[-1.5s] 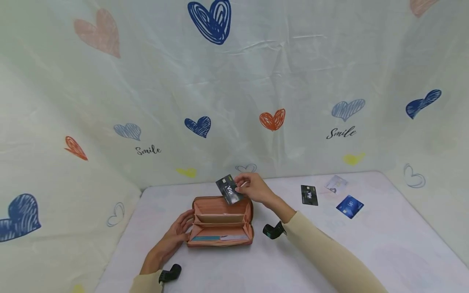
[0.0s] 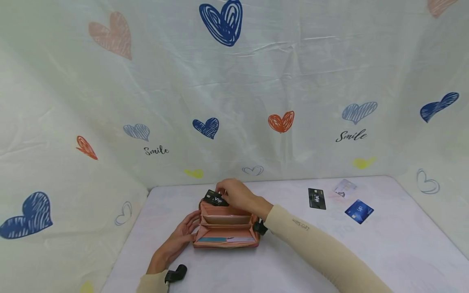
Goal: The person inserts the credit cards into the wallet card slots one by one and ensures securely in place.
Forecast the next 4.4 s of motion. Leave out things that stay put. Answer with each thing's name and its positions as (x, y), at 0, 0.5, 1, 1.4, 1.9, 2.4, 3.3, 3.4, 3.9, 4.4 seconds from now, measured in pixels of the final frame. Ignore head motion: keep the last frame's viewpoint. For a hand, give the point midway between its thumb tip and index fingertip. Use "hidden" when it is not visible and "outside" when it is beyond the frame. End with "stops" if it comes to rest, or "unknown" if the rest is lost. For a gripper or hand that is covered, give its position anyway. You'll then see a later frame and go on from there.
right hand: (215, 196) (212, 200) (211, 203) (211, 206) (211, 209) (211, 212) (269, 194) (277, 193) (313, 194) (326, 198)

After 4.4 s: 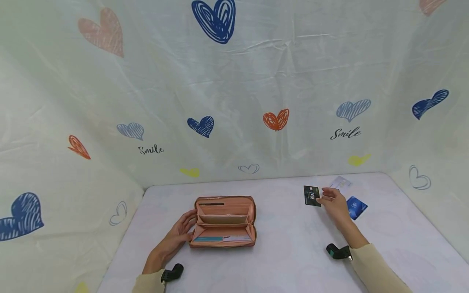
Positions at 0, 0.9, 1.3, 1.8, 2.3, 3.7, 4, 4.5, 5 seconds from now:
black VIP card: (312, 195) (307, 196) (304, 197) (304, 199) (301, 199) (259, 190) (248, 191) (238, 193) (238, 194)
right hand: (321, 196) (308, 193) (304, 195) (306, 196) (302, 195) (260, 184) (249, 185) (239, 189) (238, 189)

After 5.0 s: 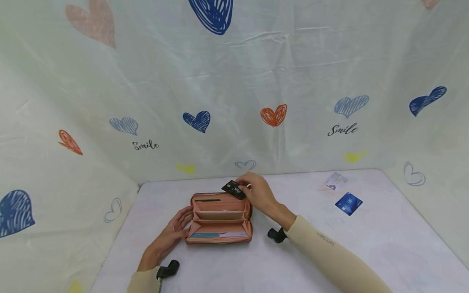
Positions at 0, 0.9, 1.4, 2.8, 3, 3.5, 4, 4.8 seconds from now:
black VIP card: (234, 190) (233, 196) (232, 197) (229, 200) (229, 200) (234, 200) stops
right hand: (235, 186) (229, 193) (228, 196) (229, 203) (229, 203) (248, 200) (297, 199) (357, 209)

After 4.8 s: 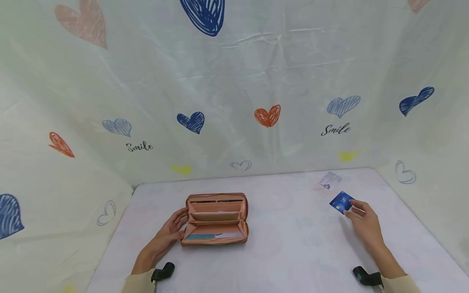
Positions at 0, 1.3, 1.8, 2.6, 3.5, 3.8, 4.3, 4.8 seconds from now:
blue credit card: (343, 203) (341, 202) (330, 202) (325, 202) (289, 195) (272, 192) (246, 189) (221, 190)
right hand: (350, 208) (347, 198) (331, 203) (331, 202) (294, 194) (278, 190) (250, 186) (223, 188)

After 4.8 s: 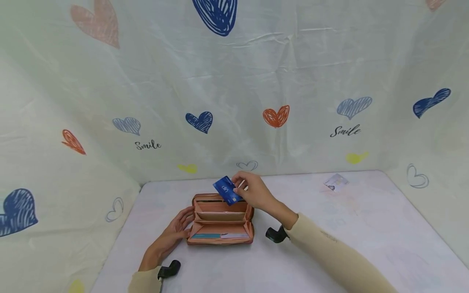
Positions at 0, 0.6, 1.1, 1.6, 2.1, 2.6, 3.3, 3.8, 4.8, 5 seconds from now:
blue credit card: (228, 190) (214, 193) (212, 195) (210, 197) (209, 199) (208, 200) stops
right hand: (230, 188) (216, 191) (213, 193) (209, 196) (205, 197) (205, 200) (202, 203) (203, 205) (200, 210) (204, 208)

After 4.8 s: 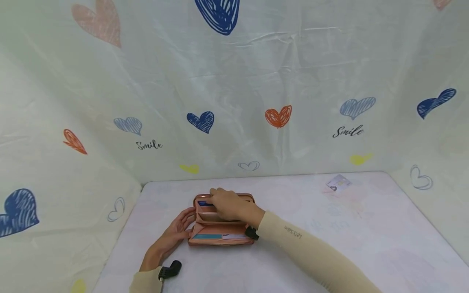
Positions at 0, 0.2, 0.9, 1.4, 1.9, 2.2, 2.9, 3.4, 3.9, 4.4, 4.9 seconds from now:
pale lavender card: (339, 183) (339, 183) (339, 183) (339, 183) (339, 183) (339, 182) (328, 186) (320, 191) (320, 196) (315, 201) (299, 200)
right hand: (202, 210) (205, 209) (236, 199) (295, 186) (334, 188) (343, 187) (329, 185) (320, 189) (320, 189) (314, 194) (299, 194)

